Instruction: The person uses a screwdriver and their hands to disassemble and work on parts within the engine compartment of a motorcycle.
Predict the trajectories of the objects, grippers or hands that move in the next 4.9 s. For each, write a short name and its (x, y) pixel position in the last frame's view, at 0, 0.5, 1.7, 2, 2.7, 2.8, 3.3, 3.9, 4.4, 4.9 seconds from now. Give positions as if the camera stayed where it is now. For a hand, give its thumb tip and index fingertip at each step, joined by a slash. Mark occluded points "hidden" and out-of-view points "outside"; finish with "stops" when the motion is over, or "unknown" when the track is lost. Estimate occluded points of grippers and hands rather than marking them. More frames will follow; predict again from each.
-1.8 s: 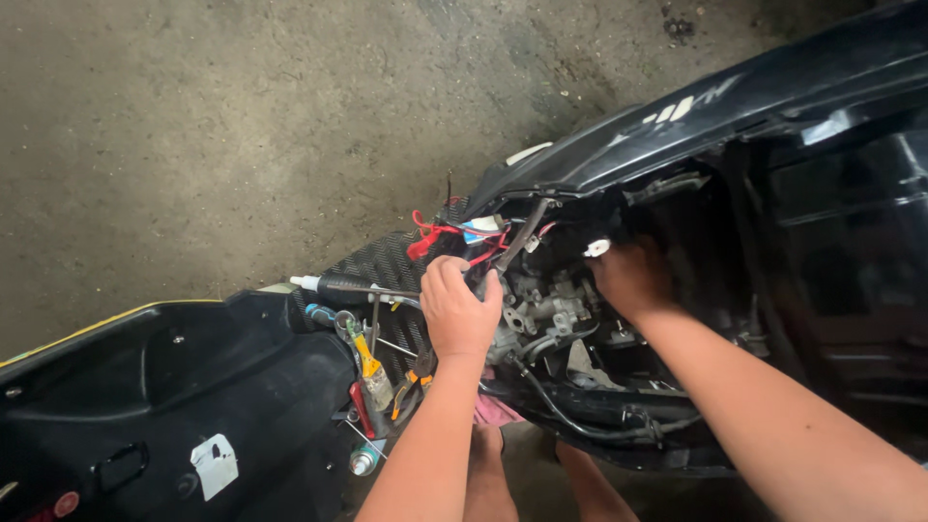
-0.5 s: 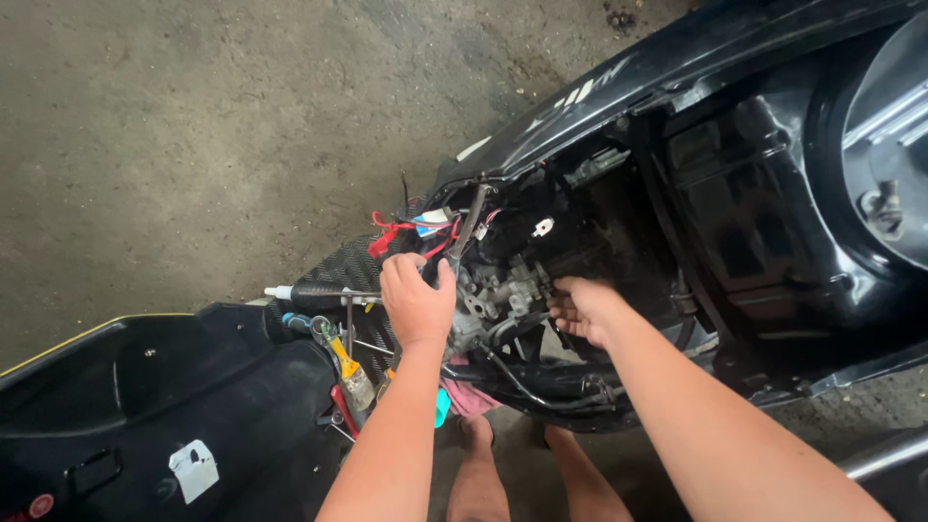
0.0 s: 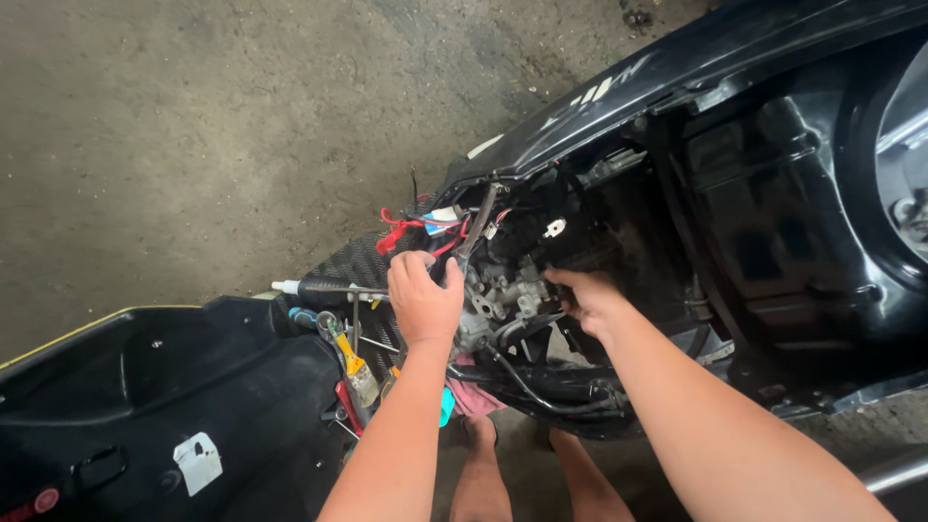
left hand: (452, 263)/(428, 261) (529, 298)/(518, 274) (538, 295)/(529, 268) (552, 312)/(538, 261) (471, 331)/(447, 309) (473, 333)/(448, 310) (487, 347)/(451, 315) (482, 373)/(464, 314) (483, 361)/(461, 313) (484, 350)/(459, 313)
right hand: (549, 273)/(554, 274) (567, 251)/(571, 257) (563, 250)/(563, 256) (571, 259)/(573, 268) (613, 366)/(609, 363) (612, 371)/(607, 370) (600, 377)/(610, 375) (560, 423)/(558, 415) (547, 423)/(549, 424) (545, 417)/(545, 414)

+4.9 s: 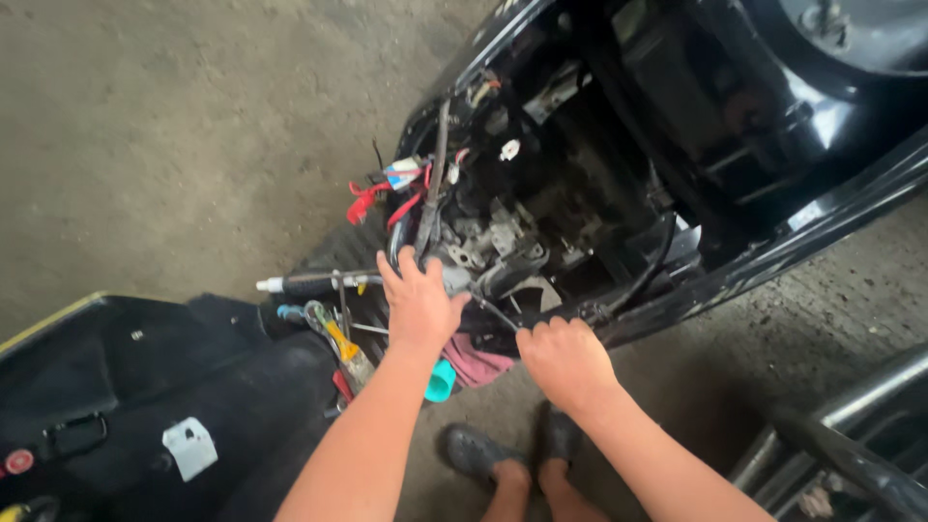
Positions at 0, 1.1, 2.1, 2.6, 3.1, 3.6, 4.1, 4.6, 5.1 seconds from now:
left hand: (468, 298)/(437, 264) (440, 297)/(446, 280) (452, 306)/(456, 294) (456, 304)/(461, 293) (458, 305)/(458, 298) (483, 278)/(473, 248) (500, 257)/(497, 221) stops
right hand: (539, 353)/(539, 350) (483, 300)/(488, 290) (476, 324)/(481, 309) (475, 346)/(471, 341) (471, 346)/(467, 339) (530, 311)/(520, 301) (550, 240)/(536, 232) (548, 234)/(536, 223) (547, 236)/(537, 222)

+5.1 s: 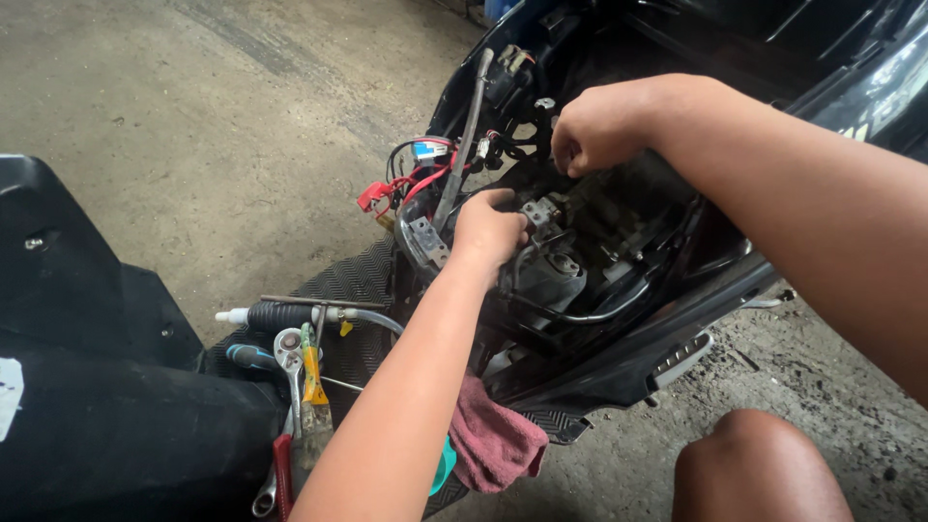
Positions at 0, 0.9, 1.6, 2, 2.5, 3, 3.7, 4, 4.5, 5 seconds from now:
left hand: (523, 223)/(513, 191) (519, 223)/(523, 194) (479, 199)/(487, 176) (482, 182)/(498, 166) (441, 172)/(458, 156) (426, 179)/(449, 172) (419, 182)/(438, 173) (414, 186)/(435, 176) (407, 210)/(425, 191) (349, 283)/(345, 257)
right hand: (578, 174)/(566, 173) (579, 176)/(566, 174) (570, 180)/(554, 183) (557, 194)/(551, 193) (581, 160)/(577, 173) (585, 182)/(575, 209) (534, 195)/(533, 202) (531, 186)/(527, 188) (551, 190)/(539, 198) (472, 176)/(462, 166)

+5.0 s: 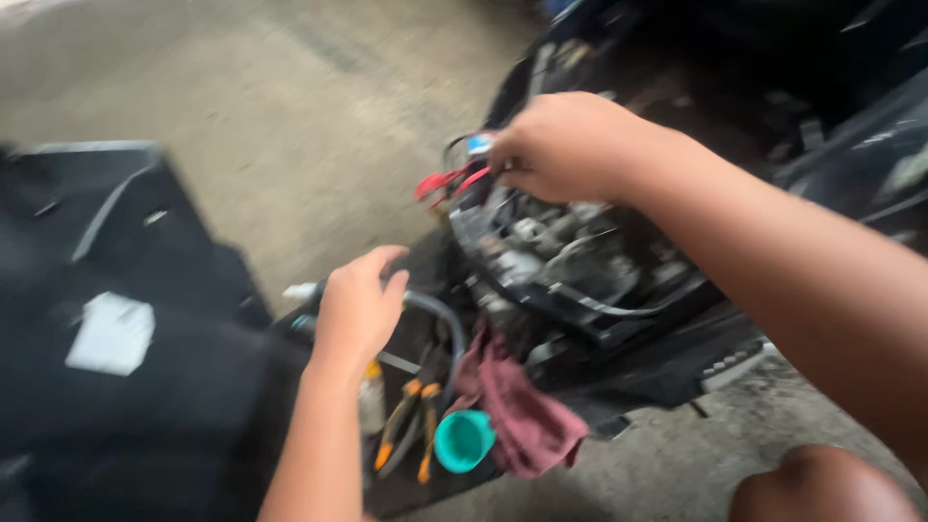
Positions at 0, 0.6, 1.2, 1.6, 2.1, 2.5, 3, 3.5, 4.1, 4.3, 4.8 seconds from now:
teal plastic cup: (464, 441) (464, 441) (423, 346) (405, 336) (389, 336) stops
blue and black screwdriver: (304, 323) (304, 323) (304, 323) (304, 323) (304, 323) (304, 323) (309, 335) (368, 351) (363, 353) (358, 349) (356, 328)
bunch of tools (ratchet, wrenches, yellow brush): (370, 391) (361, 371) (366, 372) (369, 366) (367, 349) (369, 343) (364, 362) (339, 357) stops
left hand: (403, 274)/(401, 251) (365, 350)/(345, 341) (350, 348)/(350, 344) (387, 353)/(342, 337) (374, 352)/(348, 323) (377, 346)/(334, 306) (367, 339)/(331, 314) (344, 334)/(299, 299) (337, 323)/(288, 293) stops
right hand: (518, 182)/(509, 173) (464, 496)/(424, 404) (419, 376)/(423, 318) (407, 370)/(404, 298) (405, 374)/(418, 368) (412, 368)/(421, 362) (406, 373)/(418, 367) (393, 378)/(393, 382) (392, 368)/(395, 372) (384, 368)/(382, 358) (412, 347)/(424, 345)

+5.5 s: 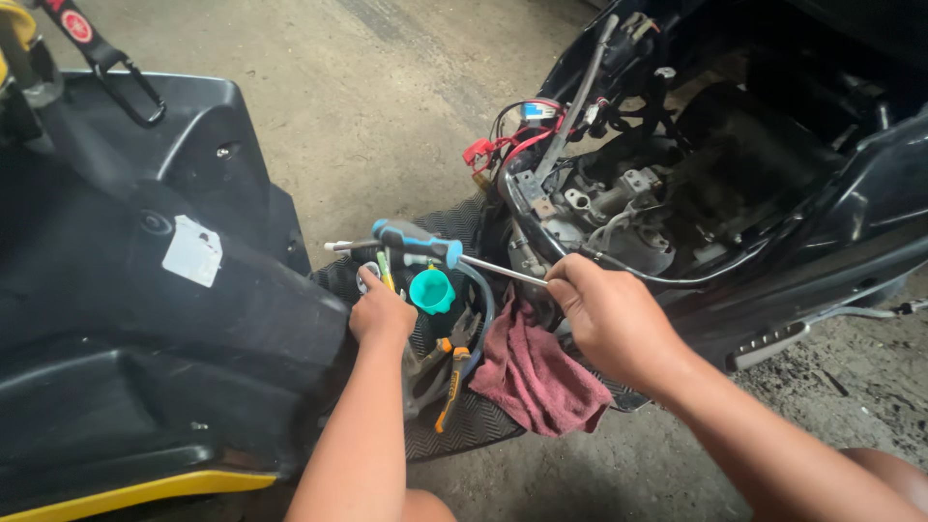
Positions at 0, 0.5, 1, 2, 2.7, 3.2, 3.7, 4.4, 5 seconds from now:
blue and black screwdriver: (439, 251) (471, 222) (361, 241) (482, 243) (499, 244) (502, 246) (503, 247) (497, 235) (502, 255)
left hand: (400, 304)/(358, 269) (424, 280)/(361, 222) (322, 221)/(284, 209) (444, 236)/(428, 234) (451, 241)/(451, 236) (455, 247)/(456, 241) (459, 247)/(458, 242) (489, 237)/(472, 224) (497, 263)/(488, 250)
right hand: (551, 285)/(555, 282) (613, 220)/(615, 223) (573, 168)/(559, 166) (617, 191)/(608, 190) (634, 190)/(644, 186) (655, 177)/(667, 173) (655, 180)/(670, 180) (654, 186)/(665, 187) (611, 194)/(637, 183)

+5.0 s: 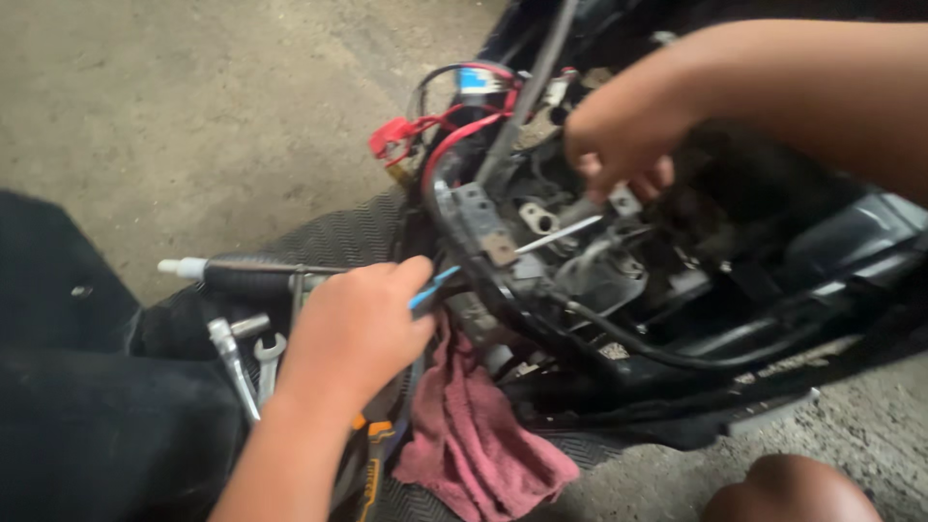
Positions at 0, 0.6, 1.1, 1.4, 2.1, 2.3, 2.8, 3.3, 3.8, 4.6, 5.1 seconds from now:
left hand: (430, 311)/(415, 290) (438, 308)/(415, 286) (448, 304)/(425, 295) (433, 312)/(419, 290) (431, 317)/(423, 296) (426, 308)/(420, 289) (425, 313)/(419, 281) (439, 297)/(431, 262) (430, 297)/(406, 280) (437, 301)/(411, 273) (430, 310)/(410, 250)
right hand: (590, 206)/(621, 190) (605, 210)/(614, 193) (608, 212)/(619, 193) (616, 211)/(621, 199) (615, 218)/(629, 197) (616, 217)/(625, 198) (610, 216)/(617, 206) (603, 213)/(604, 203) (607, 215)/(614, 200) (603, 218)/(610, 205) (599, 233)/(610, 202)

